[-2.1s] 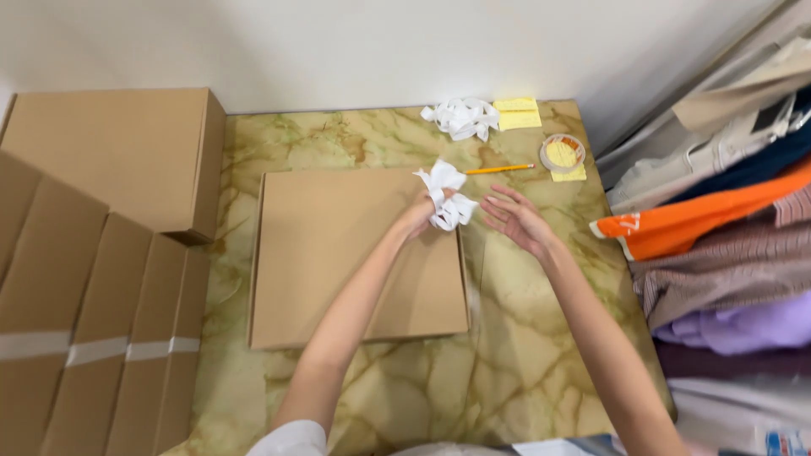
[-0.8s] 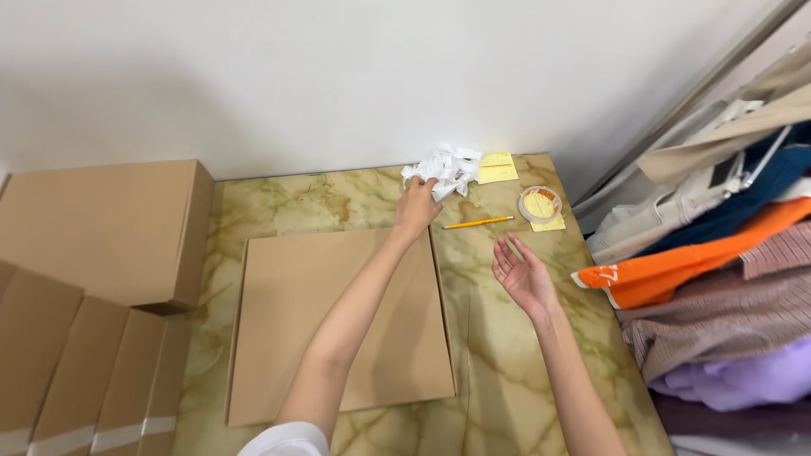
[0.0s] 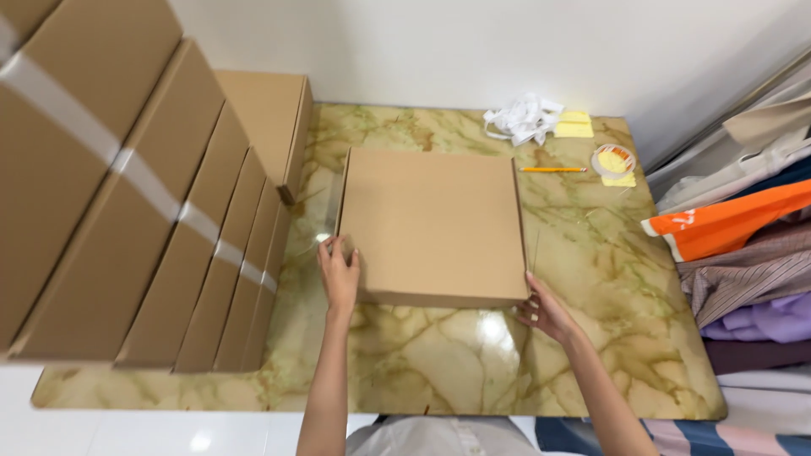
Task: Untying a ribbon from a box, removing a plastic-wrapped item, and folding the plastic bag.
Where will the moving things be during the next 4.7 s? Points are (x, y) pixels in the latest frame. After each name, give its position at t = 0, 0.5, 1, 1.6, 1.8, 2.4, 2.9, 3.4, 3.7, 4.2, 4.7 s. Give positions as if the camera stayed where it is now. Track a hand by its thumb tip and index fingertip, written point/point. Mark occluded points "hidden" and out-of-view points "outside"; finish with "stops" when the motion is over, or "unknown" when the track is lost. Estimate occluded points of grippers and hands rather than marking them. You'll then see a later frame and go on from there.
brown cardboard mailer box: (433, 228) (427, 231) (420, 220) (416, 221) (420, 220) (410, 218) (409, 189) (409, 187) (413, 189) stops
left hand: (357, 252)/(347, 238) (343, 256)/(330, 268) (339, 248)/(326, 265) (324, 265)/(315, 285) (317, 248)/(308, 269) (268, 106)/(283, 119) (285, 97)/(291, 102) (308, 138)/(315, 143) (335, 214)/(338, 215) (354, 255)/(350, 251) (366, 254)/(344, 242)
right hand: (528, 270)/(525, 282) (521, 283)/(520, 283) (502, 251)/(508, 268) (506, 274)/(516, 306) (520, 257)/(530, 286) (584, 116)/(580, 102) (554, 108)/(558, 81) (525, 160)/(519, 145) (490, 237)/(495, 218) (501, 261)/(491, 243) (501, 262)/(491, 246)

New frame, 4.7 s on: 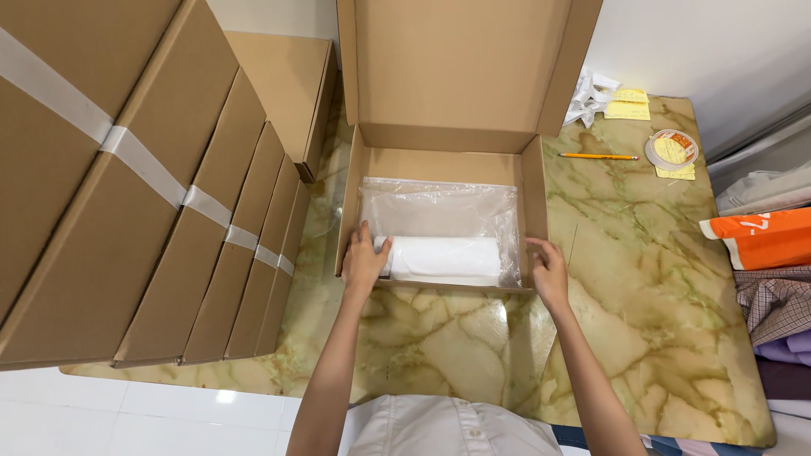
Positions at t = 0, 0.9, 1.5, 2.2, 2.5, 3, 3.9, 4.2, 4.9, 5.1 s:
brown cardboard mailer box: (444, 177) (442, 187) (442, 187) (442, 187) (442, 187) (428, 195) (437, 197) (433, 190) (439, 197) (439, 194)
clear plastic zip bag: (440, 222) (439, 227) (450, 217) (364, 214) (281, 234) (267, 249) (265, 225) stops
rolled white cloth: (442, 257) (441, 264) (443, 263) (347, 271) (274, 266) (263, 284) (273, 248) stops
left hand: (388, 238)/(366, 223) (398, 241)/(374, 236) (392, 236)/(364, 222) (317, 272)/(313, 239) (279, 297)/(264, 274) (320, 285)/(257, 284) (364, 130)/(337, 122) (352, 127)/(355, 142) (350, 159)/(352, 164) (353, 157)/(354, 161)
right hand: (533, 257)/(523, 239) (482, 256)/(497, 255) (512, 232)/(516, 225) (451, 217)/(463, 196) (468, 226)/(475, 211) (522, 244)/(528, 214) (531, 255)/(526, 235) (525, 249)/(518, 237) (617, 180)/(598, 167) (609, 140)/(582, 130)

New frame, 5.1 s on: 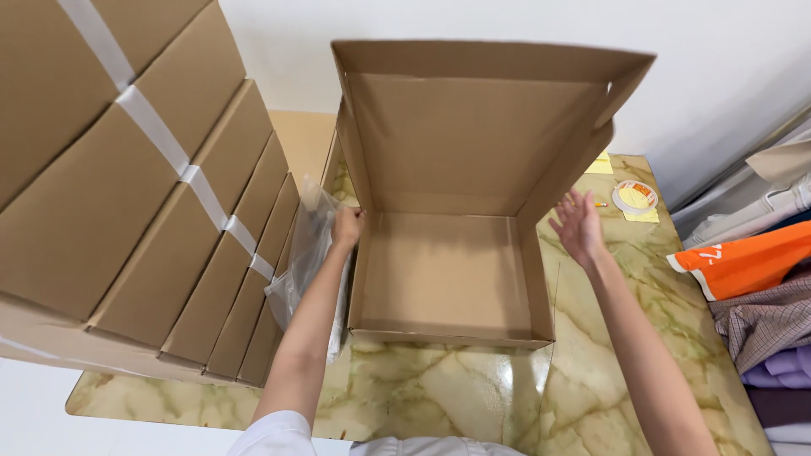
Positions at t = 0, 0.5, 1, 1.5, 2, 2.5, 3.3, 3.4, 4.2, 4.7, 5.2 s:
brown cardboard mailer box: (446, 241) (455, 258) (446, 274) (443, 284) (443, 275) (442, 270) (449, 267) (449, 267) (447, 251) (441, 249) (438, 215)
left hand: (366, 211)/(365, 215) (356, 212)/(361, 224) (372, 247)/(357, 233) (349, 294)/(340, 275) (362, 297)/(342, 285) (364, 289)/(344, 306) (368, 287)/(355, 309) (367, 287)/(354, 310) (363, 285)/(350, 303) (353, 281)/(344, 294) (347, 241)/(328, 247)
right hand: (592, 188)/(568, 181) (588, 226)/(563, 224) (527, 276)/(542, 251) (556, 315)/(557, 289) (539, 312)/(539, 313) (527, 301)/(535, 316) (534, 295)/(541, 313) (534, 297)/(541, 316) (425, 326)/(414, 285) (533, 285)/(557, 295) (531, 257)/(520, 268)

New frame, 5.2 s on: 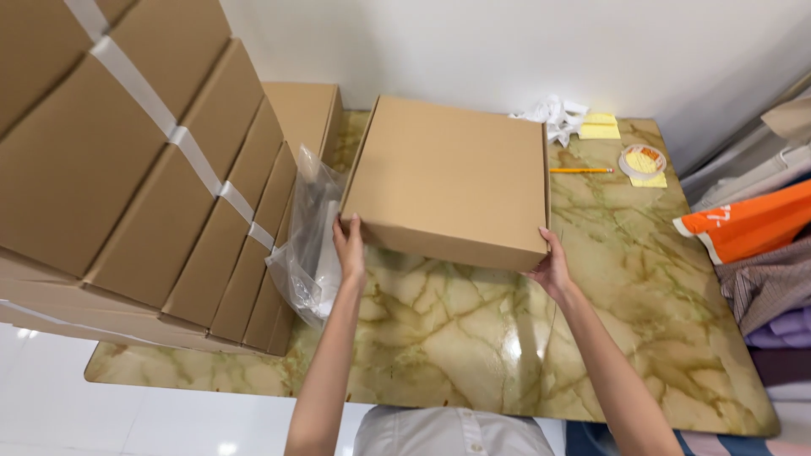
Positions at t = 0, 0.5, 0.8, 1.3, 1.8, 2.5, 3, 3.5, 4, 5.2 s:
brown cardboard mailer box: (450, 181) (424, 83) (415, 76) (371, 72) (344, 81) (326, 108) (312, 104) stops
clear plastic zip bag: (305, 241) (305, 241) (305, 241) (305, 241) (305, 241) (305, 241) (305, 241) (305, 241) (322, 237) (403, 257)
rolled white cloth: (328, 256) (328, 256) (328, 256) (328, 256) (328, 256) (328, 256) (328, 256) (328, 256) (349, 232) (422, 267)
left hand: (357, 209)/(338, 216) (410, 146)/(387, 170) (409, 136)/(382, 165) (363, 124)/(350, 160) (373, 119)/(368, 151) (351, 179)/(370, 175) (327, 180)/(343, 170) (323, 167)/(333, 167) (351, 197)/(333, 187) (410, 247)/(411, 239)
right hand: (543, 224)/(531, 236) (498, 153)/(495, 160) (487, 151)/(482, 156) (437, 123)/(443, 135) (387, 104)/(399, 130) (452, 134)/(439, 139) (450, 148)/(439, 148) (452, 161)/(442, 159) (448, 161)/(438, 158) (475, 270)/(483, 247)

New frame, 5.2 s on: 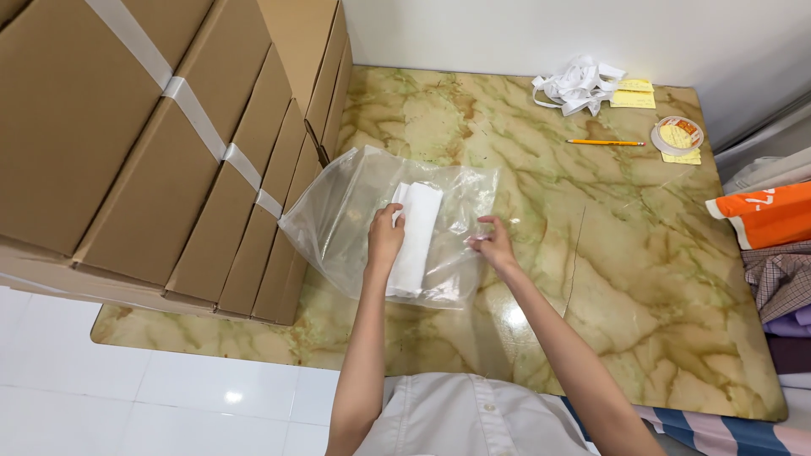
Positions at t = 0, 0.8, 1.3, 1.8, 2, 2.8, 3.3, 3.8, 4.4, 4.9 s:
clear plastic zip bag: (393, 228) (453, 223) (474, 231) (487, 229) (500, 229) (504, 228) (500, 228) (496, 229) (475, 243) (472, 239)
rolled white cloth: (413, 239) (492, 225) (508, 232) (531, 233) stops
left hand: (401, 217)/(403, 209) (422, 239)/(411, 221) (389, 222)/(370, 216) (404, 225)/(404, 223) (427, 228)/(429, 223) (454, 238)/(453, 227) (425, 233)/(420, 229) (443, 240)/(445, 230) (488, 236)/(489, 240) (516, 225)/(491, 215)
right hand: (469, 243)/(479, 219) (474, 241)/(480, 218) (508, 248)/(500, 230) (473, 234)/(474, 218) (427, 230)/(431, 222) (468, 214)/(460, 230) (462, 219)/(458, 234) (456, 216)/(460, 222) (574, 230)/(591, 233) (548, 237)/(552, 241)

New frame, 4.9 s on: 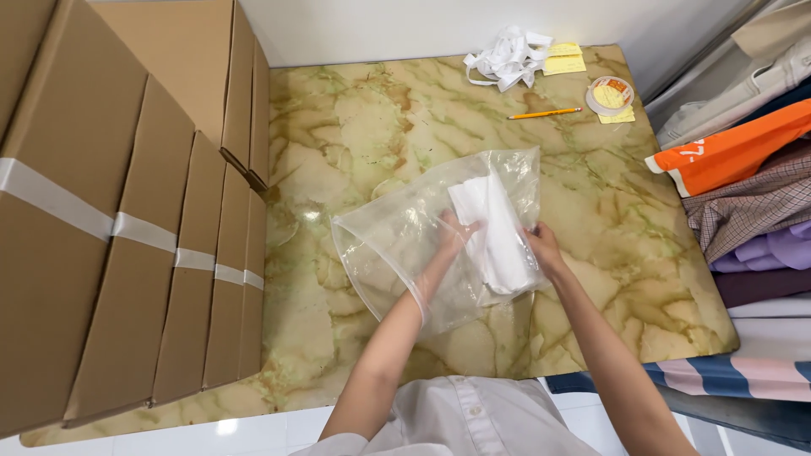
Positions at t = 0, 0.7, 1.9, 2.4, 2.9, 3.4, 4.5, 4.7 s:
clear plastic zip bag: (444, 238) (438, 244) (508, 232) (508, 232) (508, 232) (508, 232) (433, 210) (431, 213)
rolled white cloth: (494, 234) (480, 243) (340, 229) (422, 192) (347, 90) (304, 68) (300, 73) (300, 73)
left hand: (484, 223)/(458, 214) (495, 231)/(469, 215) (347, 188)/(335, 194) (422, 172)/(415, 169) (360, 118)/(338, 106) (335, 108)/(318, 89) (429, 231)/(417, 212) (419, 234)/(409, 214)
right hand: (518, 228)/(523, 231) (497, 245)/(504, 242) (573, 215)/(602, 199) (422, 187)/(438, 170) (388, 112)/(392, 110) (421, 146)/(417, 141) (447, 218)/(451, 200) (478, 236)/(476, 217)

